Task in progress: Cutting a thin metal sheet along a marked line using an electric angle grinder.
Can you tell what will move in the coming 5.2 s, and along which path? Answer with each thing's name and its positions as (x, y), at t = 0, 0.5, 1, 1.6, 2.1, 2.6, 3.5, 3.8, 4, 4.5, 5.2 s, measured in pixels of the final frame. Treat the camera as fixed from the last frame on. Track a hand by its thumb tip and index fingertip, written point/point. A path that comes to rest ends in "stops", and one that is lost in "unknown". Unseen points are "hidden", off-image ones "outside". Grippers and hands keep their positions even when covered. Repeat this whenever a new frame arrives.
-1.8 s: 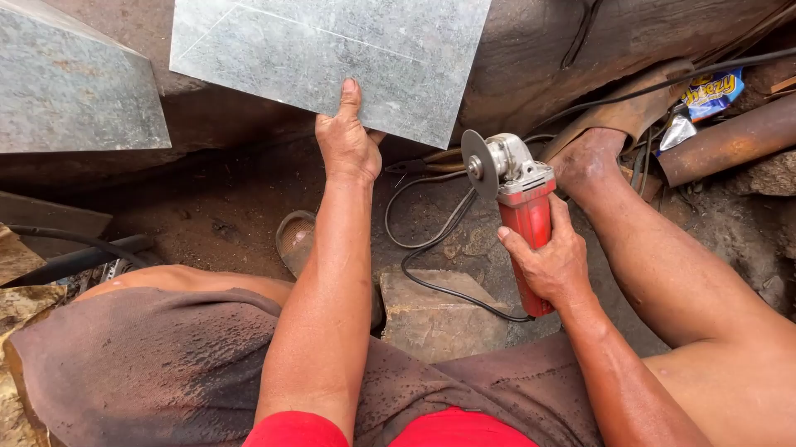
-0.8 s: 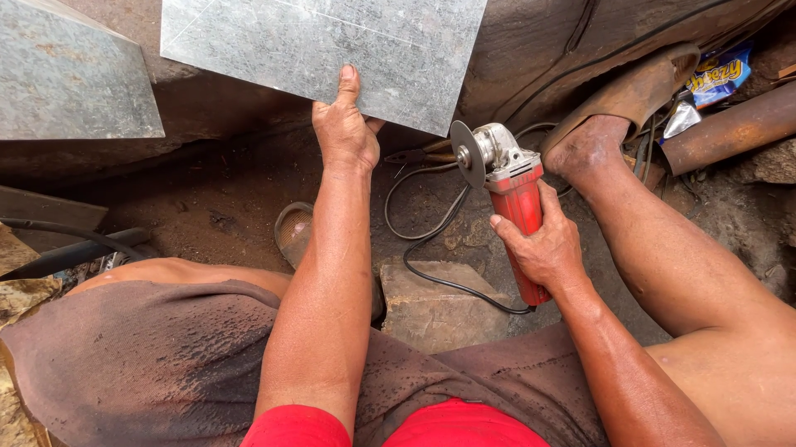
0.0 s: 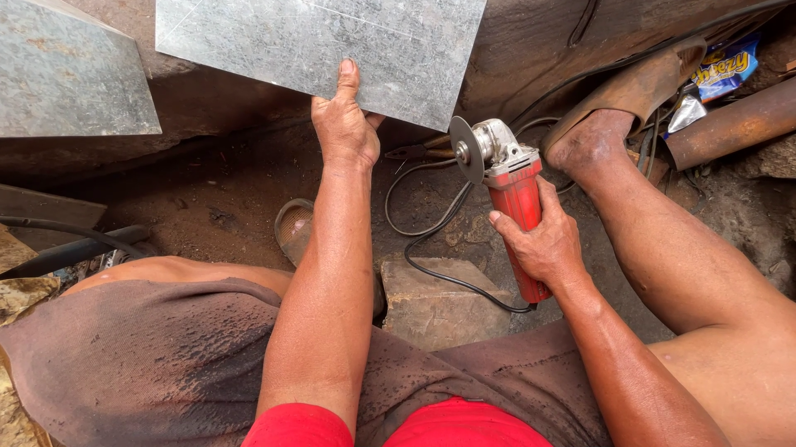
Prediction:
galvanized metal sheet with scribed lines: (327, 47) (328, 48) (328, 52) (328, 54) (328, 55) (330, 56) (350, 54) stops
red angle grinder: (516, 202) (516, 200) (515, 200) (515, 198) (521, 195) (517, 197) (516, 183) (515, 179) (515, 174) (516, 179) (514, 162)
left hand: (349, 61)/(343, 69) (350, 61)/(342, 62) (351, 62)/(343, 61) (352, 63)/(343, 61) (351, 63)/(342, 61) (351, 62)/(346, 61) (352, 60)/(347, 75) (353, 62)/(346, 85) (352, 61)/(348, 80) (352, 61)/(344, 93) (354, 61)/(348, 84)
right hand: (496, 215)/(525, 181) (497, 214)/(524, 182) (494, 213)/(524, 183) (494, 211)/(525, 177) (500, 209)/(532, 176) (496, 210)/(527, 175) (495, 199)/(528, 167) (495, 194)/(526, 163) (494, 189)/(522, 164) (495, 193)/(526, 165) (494, 178)/(525, 143)

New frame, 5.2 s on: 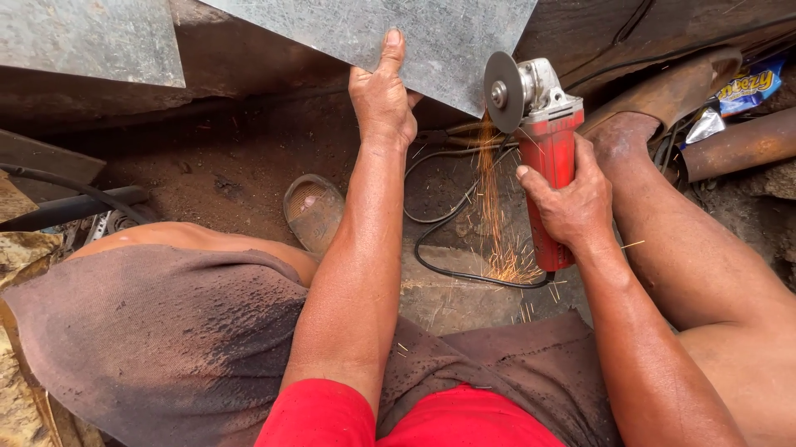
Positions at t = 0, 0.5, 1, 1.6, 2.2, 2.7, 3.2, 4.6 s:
red angle grinder: (547, 156) (545, 155) (546, 163) (548, 149) (548, 166) (545, 176) (549, 146) (547, 150)
right hand: (526, 171)/(559, 138) (524, 169)/(557, 139) (525, 177)/(554, 156) (525, 164)/(557, 135) (525, 179)/(554, 151) (522, 187)/(556, 160) (526, 160)/(557, 131) (522, 163)/(554, 144)

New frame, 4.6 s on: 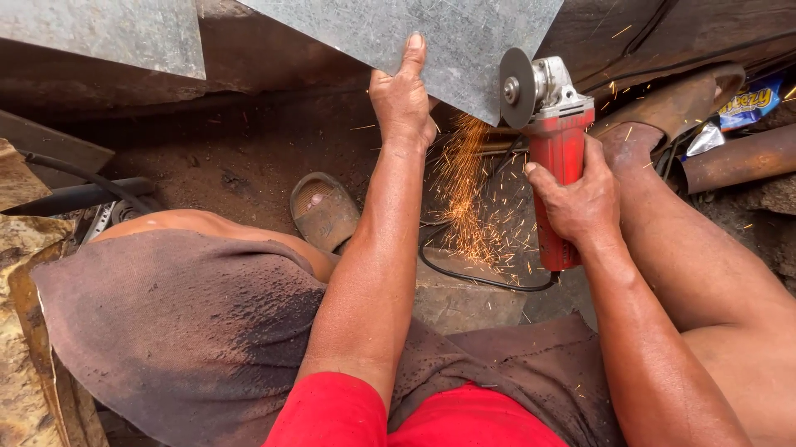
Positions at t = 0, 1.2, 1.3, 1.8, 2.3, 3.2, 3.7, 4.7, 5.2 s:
galvanized metal sheet with scribed lines: (417, 24) (418, 25) (421, 24) (421, 25) (422, 26) (429, 24) outside (442, 29) (452, 35)
red angle grinder: (557, 155) (558, 141) (560, 133) (558, 134) (557, 134) (588, 173) (625, 233) (546, 208) (552, 206)
left hand: (418, 37)/(402, 65) (419, 38)/(408, 56) (419, 37)/(404, 61) (420, 38)/(408, 48) (420, 39)/(406, 59) (419, 38)/(405, 64) (393, 46)/(388, 49) (349, 48)/(349, 59) (346, 28)/(354, 53)
right hand: (533, 167)/(564, 149) (534, 155)/(562, 137) (537, 145)/(561, 130) (534, 148)/(563, 132) (533, 147)/(559, 127) (559, 184)/(589, 159) (600, 244)/(629, 227) (522, 219)/(562, 183) (528, 221)/(561, 183)

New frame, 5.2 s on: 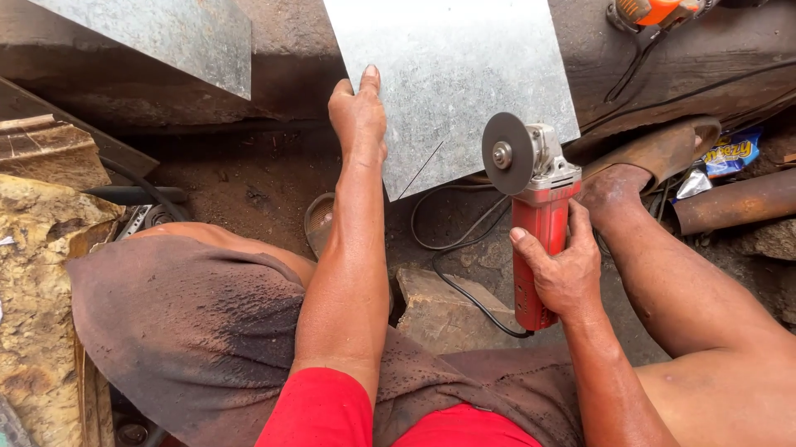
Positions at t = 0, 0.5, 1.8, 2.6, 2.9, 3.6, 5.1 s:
red angle grinder: (541, 221) (520, 191) (497, 176) stops
left hand: (368, 67)/(373, 88) (374, 68)/(375, 80) (376, 68)/(375, 69) (376, 68)/(375, 72) (376, 68)/(371, 82) stops
right hand: (519, 233)/(549, 202) (500, 200)/(535, 169) (480, 189)/(507, 156) stops

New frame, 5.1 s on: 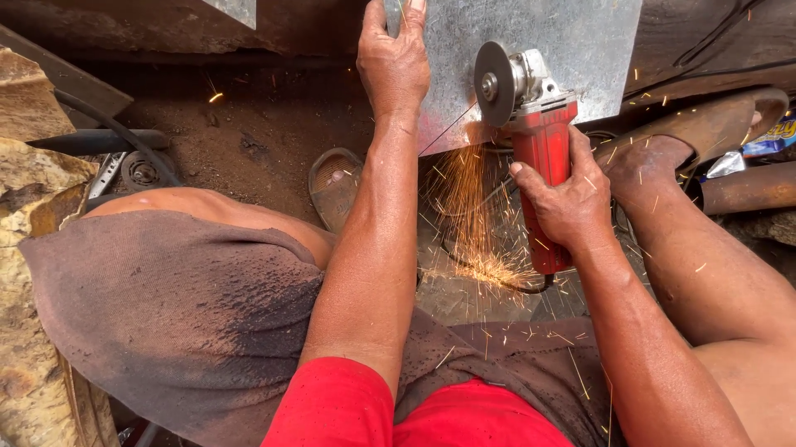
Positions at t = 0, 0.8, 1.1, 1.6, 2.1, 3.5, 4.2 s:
red angle grinder: (541, 151) (539, 156) (540, 157) (539, 163) (560, 164) (540, 164) (538, 152)
left hand: outside/(408, 17) outside/(404, 28) outside/(402, 32) outside/(399, 36) outside/(402, 33) (419, 11)/outside (419, 9)/outside
right hand: (519, 167)/(554, 130) (517, 172)/(554, 133) (518, 174)/(561, 134) (518, 177)/(555, 141) (537, 179)/(573, 144) (517, 178)/(553, 141) (515, 167)/(551, 130)

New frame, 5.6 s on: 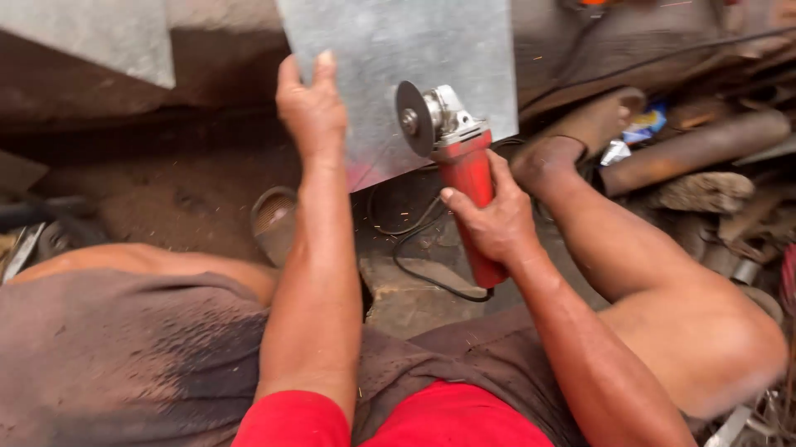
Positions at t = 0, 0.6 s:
red angle grinder: (466, 180) (781, 236)
left hand: (323, 54)/(321, 63) outside
right hand: (447, 193)/(477, 152) (793, 241)/(794, 197)

